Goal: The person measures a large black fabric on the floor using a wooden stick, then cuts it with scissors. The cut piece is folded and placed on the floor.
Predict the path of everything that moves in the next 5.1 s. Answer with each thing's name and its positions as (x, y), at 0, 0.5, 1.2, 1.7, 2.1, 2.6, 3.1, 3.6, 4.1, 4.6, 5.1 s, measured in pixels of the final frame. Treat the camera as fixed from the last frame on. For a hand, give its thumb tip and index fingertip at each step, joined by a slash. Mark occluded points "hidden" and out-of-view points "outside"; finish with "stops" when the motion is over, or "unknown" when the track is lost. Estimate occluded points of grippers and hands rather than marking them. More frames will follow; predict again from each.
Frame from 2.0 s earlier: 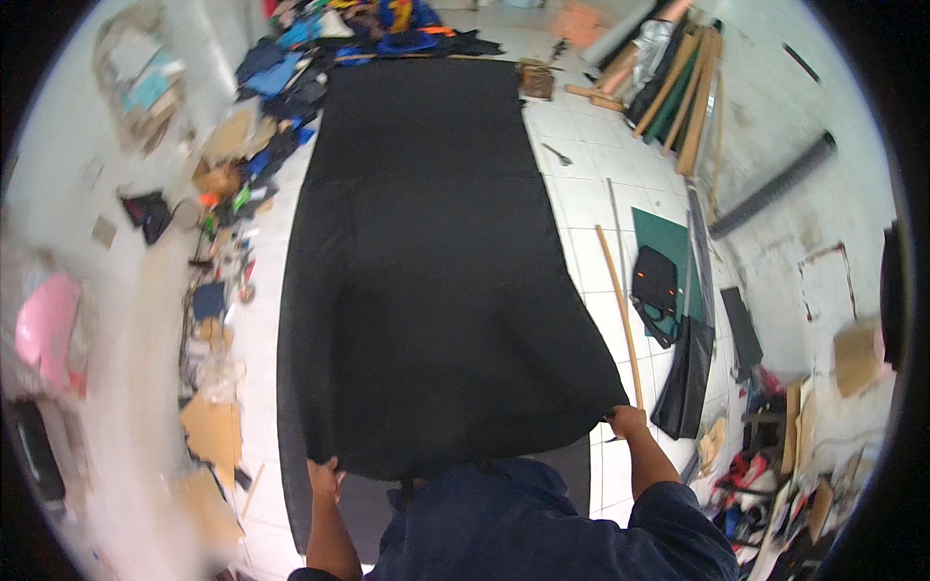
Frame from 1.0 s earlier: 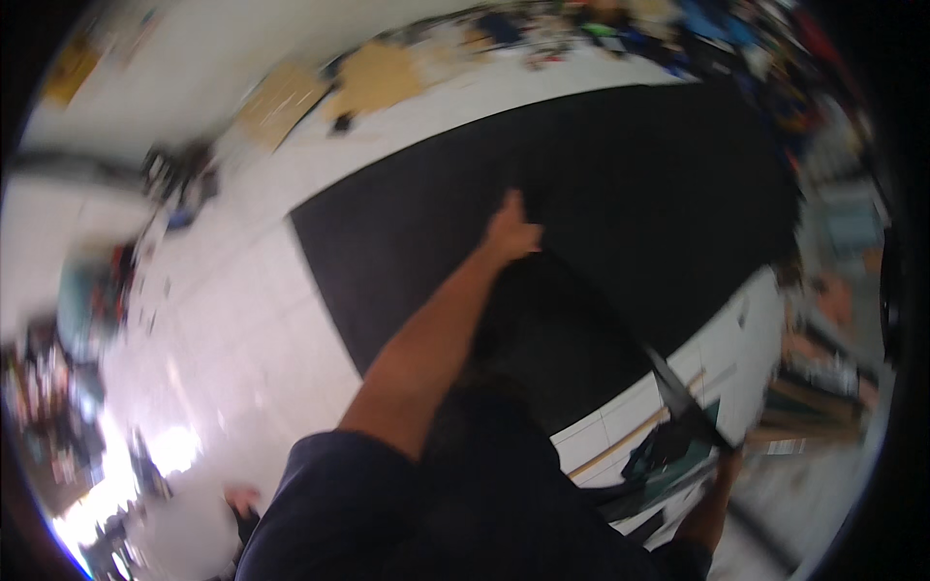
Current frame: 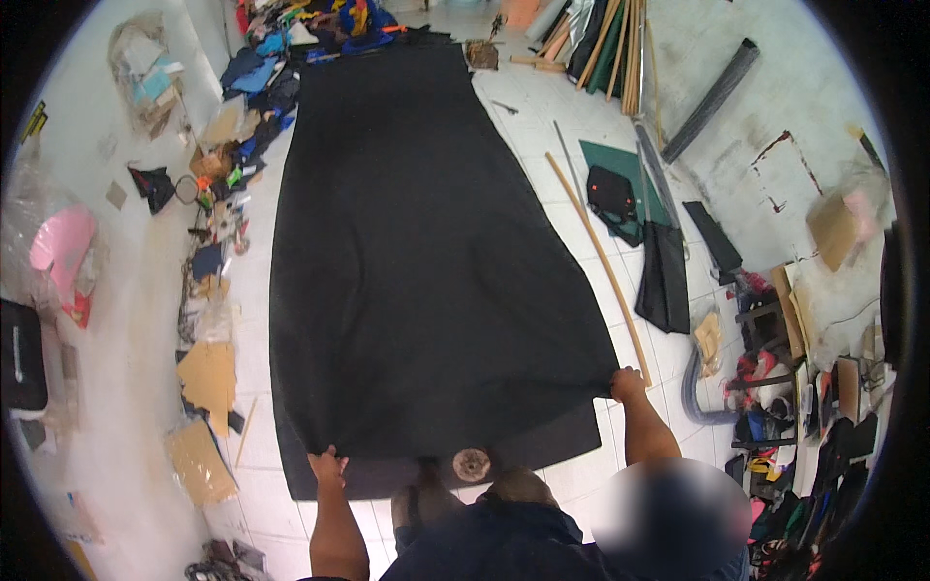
large black fabric sheet: (421, 254) (451, 279) (432, 331) (432, 331) (473, 381) (456, 377) (415, 391) (409, 397) (423, 394) (415, 357) (440, 368)
rusty red can weight: (471, 465) (471, 465) (471, 465) (471, 465) (471, 465) (471, 465) (471, 465) (471, 465) (471, 465) (462, 459) (487, 508)
left hand: (332, 448)/(320, 444) (447, 564)/(438, 559) outside outside (385, 488)/(384, 481) (380, 462)/(377, 469) (365, 448)/(359, 457) (344, 468)/(334, 475) (359, 462)/(353, 465) (382, 451)/(386, 452) (383, 458)/(383, 458)
right hand: (616, 384)/(618, 380) (588, 427)/(586, 428) outside outside (502, 419)/(498, 409) (547, 422)/(547, 414) (549, 428)/(548, 421) (531, 434)/(529, 427) (536, 437)/(540, 428) (462, 459)/(468, 448) (484, 514)/(484, 504)

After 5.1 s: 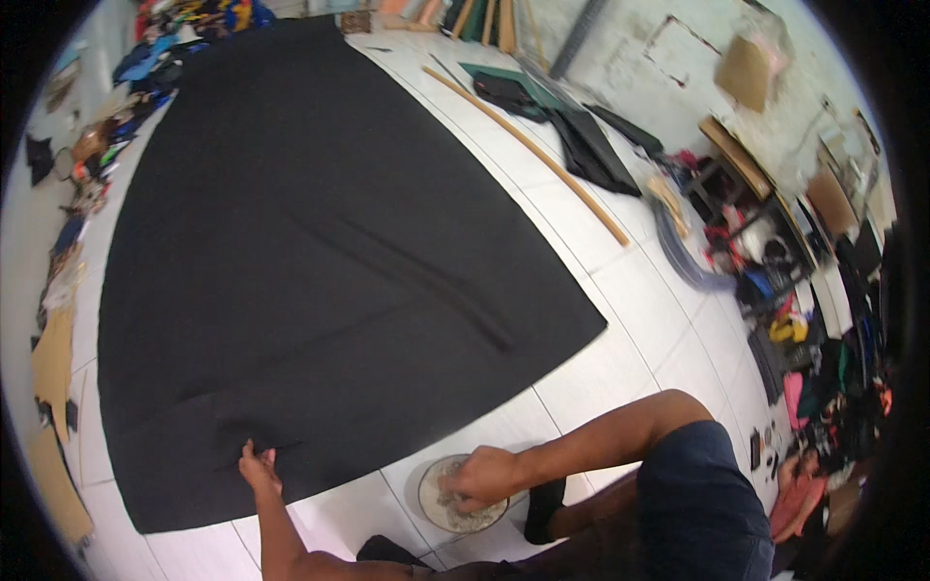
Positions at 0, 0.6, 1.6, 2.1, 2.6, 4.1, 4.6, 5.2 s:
large black fabric sheet: (305, 240) (370, 243) (405, 238) (417, 241) (419, 261) (387, 313) (323, 351) (229, 350)
rusty red can weight: (459, 494) (480, 512) stops
left hand: (246, 439)/(252, 444) (229, 439)/(242, 451) (238, 477)/(246, 478) (243, 490)/(249, 497) (237, 495)/(244, 498) (247, 498)/(251, 503) (269, 489)/(271, 496) (214, 487)/(228, 500)
right hand: (459, 506)/(450, 484) (522, 335)/(548, 362) (575, 329)/(576, 341) (583, 337)/(585, 346) (588, 326)/(593, 339) (574, 323)/(582, 305) (389, 449)/(371, 430) (396, 447)/(376, 432)

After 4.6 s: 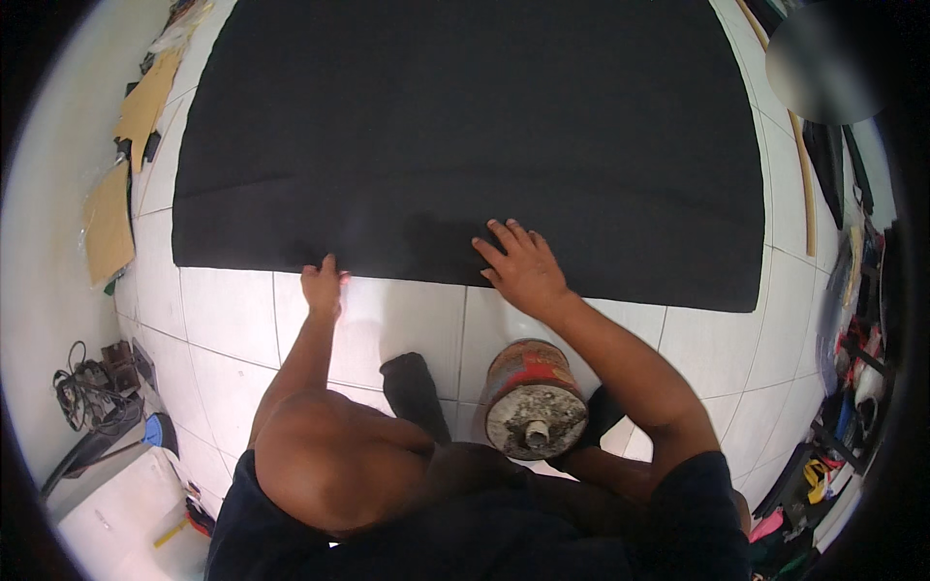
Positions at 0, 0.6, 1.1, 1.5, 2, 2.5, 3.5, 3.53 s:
large black fabric sheet: (472, 123) (389, 74) (368, 74) (410, 42) (510, 69) (503, 87) (468, 115) (479, 119)
rusty red can weight: (533, 399) (533, 399) (533, 399) (533, 399) (533, 399) (533, 399) (521, 242) (521, 242)
left hand: (332, 253)/(331, 260) (273, 234)/(283, 250) (257, 251)/(262, 259) (268, 247)/(272, 255) (248, 251)/(256, 267) (268, 256)/(263, 265) (249, 269)/(252, 280) (243, 270)/(247, 281)
right hand: (488, 271)/(481, 239) (495, 271)/(484, 243) (497, 271)/(486, 242) (496, 274)/(488, 244) (470, 279)/(465, 249) (478, 331)/(477, 302) (529, 268)/(538, 244) (517, 263)/(527, 238)

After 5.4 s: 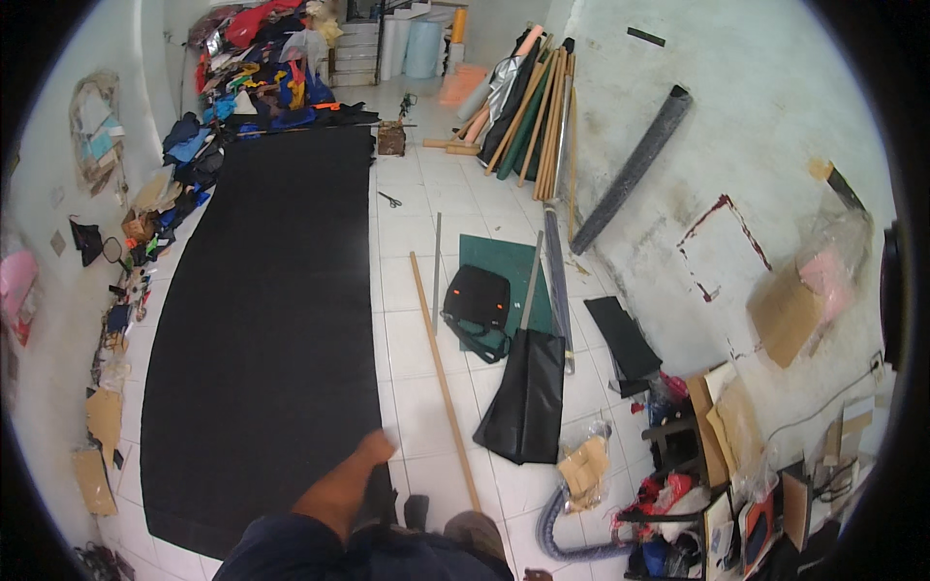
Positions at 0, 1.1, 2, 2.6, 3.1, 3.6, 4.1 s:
large black fabric sheet: (276, 320) (276, 320) (276, 320) (276, 320) (276, 320) (307, 209) (295, 223)
left hand: (409, 448)/(401, 448) (363, 296)/(360, 305) (422, 246)/(423, 252) (404, 169)/(399, 174) (384, 212)/(382, 221) (376, 307)/(378, 316) (363, 303)/(359, 310)
right hand: (532, 567)/(533, 568) (491, 275)/(493, 281) (429, 161)/(433, 163) (410, 147)/(409, 150) (409, 174)/(408, 179) (358, 175)/(362, 179) (318, 193)/(319, 198)

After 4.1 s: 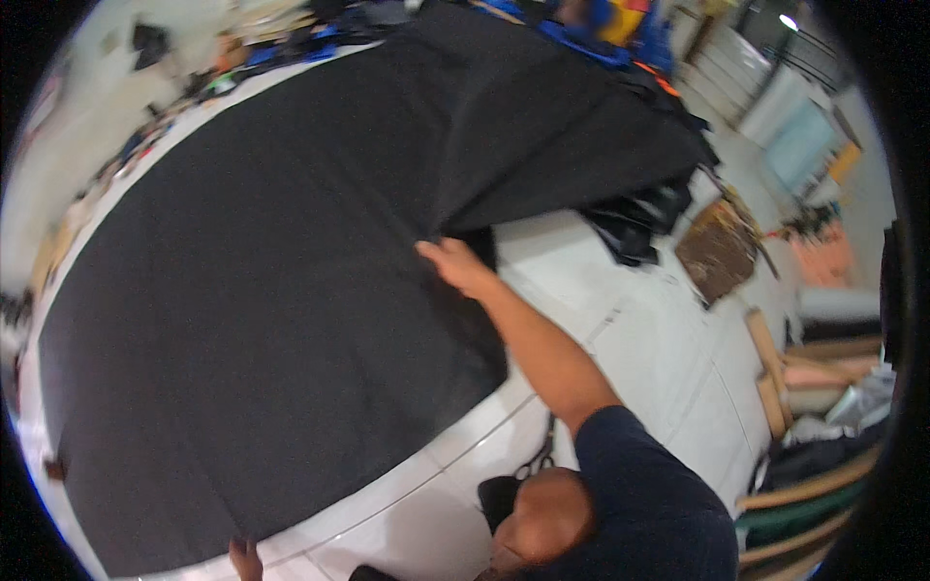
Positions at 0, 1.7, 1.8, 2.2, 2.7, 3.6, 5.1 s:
large black fabric sheet: (291, 276) (173, 334) (177, 371) (258, 389) (313, 355) (283, 352) (293, 370)
left hand: (252, 539)/(242, 534) (139, 527)/(141, 526) (150, 539)/(151, 536) (230, 540)/(239, 543) (226, 537)/(232, 544) (242, 534)/(232, 541) (230, 539)/(237, 547)

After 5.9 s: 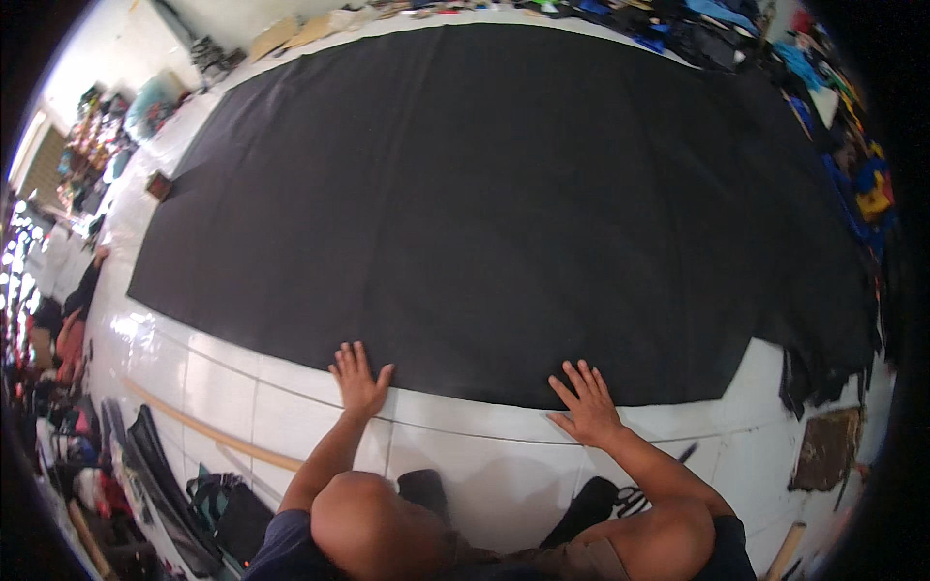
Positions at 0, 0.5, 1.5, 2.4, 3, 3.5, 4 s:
large black fabric sheet: (480, 203) (420, 210) stops
long tan stick: (232, 440) (232, 440) (317, 292) (356, 135) (553, 212) (630, 215) (725, 219)
left hand: (389, 368)/(356, 343) (318, 376)/(300, 372) (318, 360)/(298, 359) (321, 361)/(293, 352) (401, 359)/(364, 337) (459, 395)/(434, 360) (441, 378)/(426, 341)
right hand: (553, 416)/(553, 380) (631, 416)/(644, 382) (436, 360)/(430, 329) (449, 195)/(451, 173) (656, 362)/(661, 339) (671, 376)/(683, 353) (721, 365)/(736, 349)

